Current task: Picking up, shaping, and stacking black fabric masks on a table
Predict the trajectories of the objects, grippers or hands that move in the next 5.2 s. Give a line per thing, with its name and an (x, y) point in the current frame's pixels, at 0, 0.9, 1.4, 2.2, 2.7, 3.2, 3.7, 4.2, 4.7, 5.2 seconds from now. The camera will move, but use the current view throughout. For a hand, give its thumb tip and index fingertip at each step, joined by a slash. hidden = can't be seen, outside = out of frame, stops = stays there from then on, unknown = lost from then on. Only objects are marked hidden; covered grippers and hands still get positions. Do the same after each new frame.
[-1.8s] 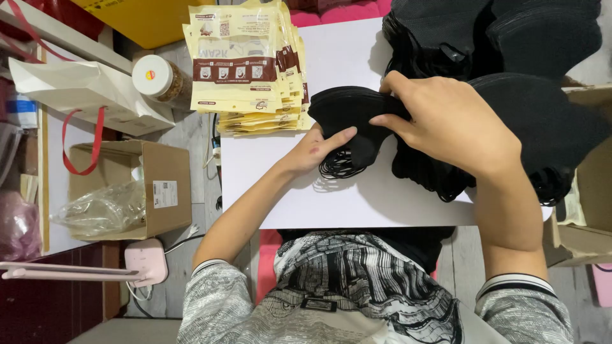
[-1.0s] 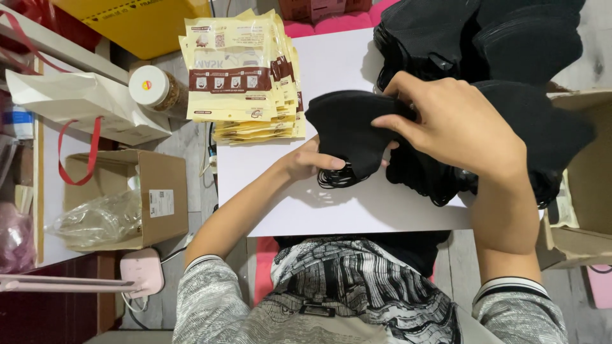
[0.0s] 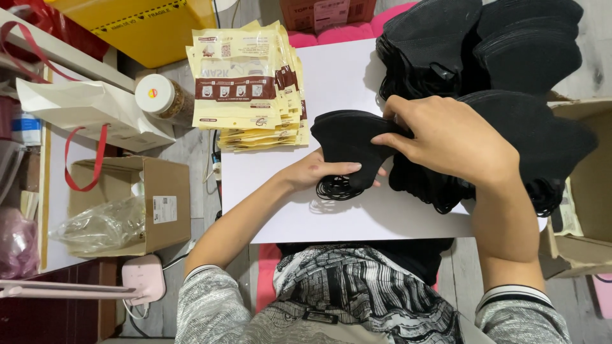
bunch of black fabric masks: (352, 145) (348, 124) stops
black fabric mask: (531, 132) (531, 132) (531, 132) (531, 132) (500, 138) (498, 138) (503, 137) (505, 136) stops
left hand: (359, 167)/(379, 159) (358, 138)/(373, 129) (358, 139)/(374, 133) stops
right hand: (376, 140)/(395, 126) (421, 111)/(433, 88) (464, 119)/(476, 92) (476, 122)/(478, 99) (472, 123)/(475, 96) (472, 122)/(477, 100) (472, 122)/(478, 108) (471, 117)/(480, 108) stops

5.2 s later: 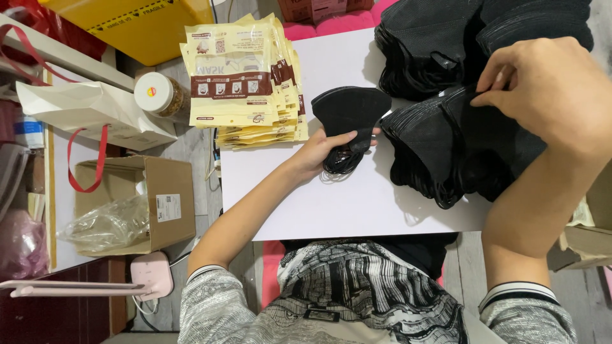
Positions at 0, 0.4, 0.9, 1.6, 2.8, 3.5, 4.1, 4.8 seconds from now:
black fabric mask: (511, 133) (511, 133) (514, 131) (518, 130) (505, 118) (488, 107) (483, 106) (455, 133)
right hand: (476, 105)/(486, 96) (477, 104)/(490, 99) (482, 99)/(492, 96) (488, 93)/(502, 90) (480, 63)/(506, 79) (478, 46)/(499, 71) (507, 71)/(499, 70) (465, 93)/(446, 88)

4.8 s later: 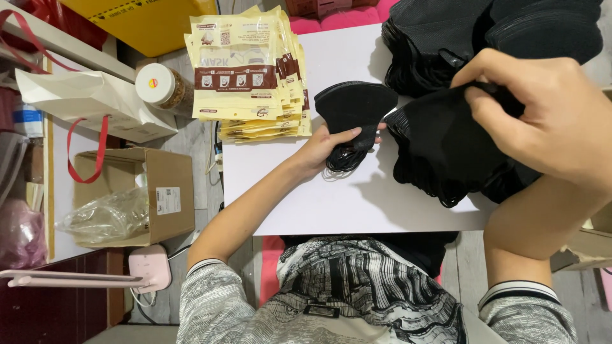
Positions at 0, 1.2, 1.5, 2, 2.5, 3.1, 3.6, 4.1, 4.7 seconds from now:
bunch of black fabric masks: (354, 115) (354, 112) (353, 112) (353, 112) (354, 115) (354, 127) stops
black fabric mask: (464, 132) (381, 167) (368, 158) (362, 144) (360, 143) (357, 133) (356, 132) (355, 132) hidden
left hand: (362, 130)/(378, 126) (358, 132)/(363, 126) (359, 135)/(365, 132) (327, 156)/(322, 150) (354, 155)/(366, 145) (356, 150)/(370, 138) (343, 149)/(356, 137) (344, 153)/(356, 139) (349, 146)/(381, 129)
right hand: (475, 91)/(456, 86) (386, 155)/(365, 145) (378, 145)/(381, 137) (377, 128)/(382, 123) (377, 128)/(390, 123) (384, 115)/(401, 108) (381, 111)/(399, 105) (378, 110)/(396, 104) (373, 109)/(392, 104)

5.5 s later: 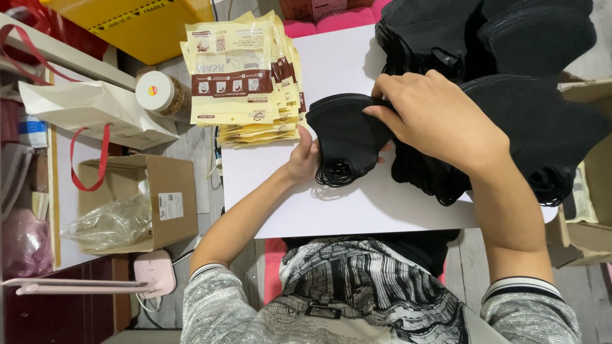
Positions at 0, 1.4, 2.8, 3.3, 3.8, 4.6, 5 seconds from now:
bunch of black fabric masks: (348, 131) (349, 131) (350, 130) (350, 130) (347, 115) (342, 111) (341, 111)
left hand: (300, 128)/(355, 128) (353, 152)/(372, 137) (358, 158)/(376, 141) (357, 154)/(375, 137) (352, 136)/(374, 126) (349, 130)/(369, 119) (349, 129)/(368, 120)
right hand: (368, 110)/(387, 104) (371, 109)/(392, 105) (378, 115)/(392, 102) (378, 114)/(393, 103) (407, 104)/(417, 85) (478, 80)/(499, 57) (491, 95)/(500, 63)

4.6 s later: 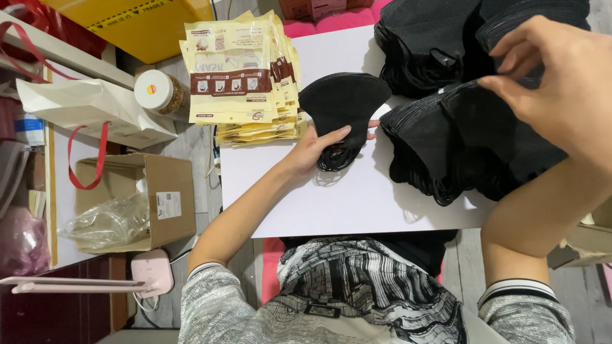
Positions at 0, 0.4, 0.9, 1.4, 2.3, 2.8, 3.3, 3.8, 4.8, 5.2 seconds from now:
right hand: (478, 80)/(499, 57) (490, 95)/(500, 64) (490, 100)/(501, 64) (490, 103)/(500, 70) (489, 101)/(499, 76) (493, 101)/(501, 75) (491, 100)/(500, 77) (491, 97)/(501, 78) (492, 89)/(500, 80) (500, 85)/(507, 80)

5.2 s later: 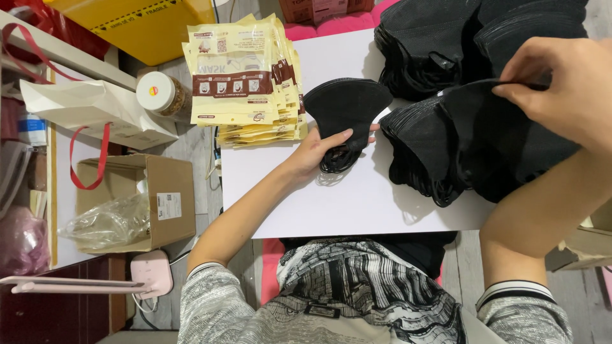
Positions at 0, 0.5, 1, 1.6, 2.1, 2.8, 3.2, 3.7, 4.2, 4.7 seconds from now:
black fabric mask: (523, 126) (511, 116) (505, 111) (477, 121) (450, 127) (387, 150) (373, 170) (366, 169) (353, 151) (352, 135)
left hand: (352, 133)/(369, 122) (351, 131)/(370, 123) (351, 131)/(370, 122) (352, 132)/(369, 120) (354, 133)/(372, 124) (348, 141)/(353, 131) (353, 135)/(364, 128) (354, 137)/(354, 140) (345, 150)/(357, 133) (354, 156)/(371, 139)
right hand: (499, 88)/(506, 84) (495, 64)/(509, 68) (500, 62)/(512, 67) (477, 71)/(496, 81) (455, 85)/(462, 83) (406, 136)/(388, 124) (394, 158)/(373, 149) (381, 157)/(384, 150) (379, 137)/(386, 131) (379, 119)/(393, 117)

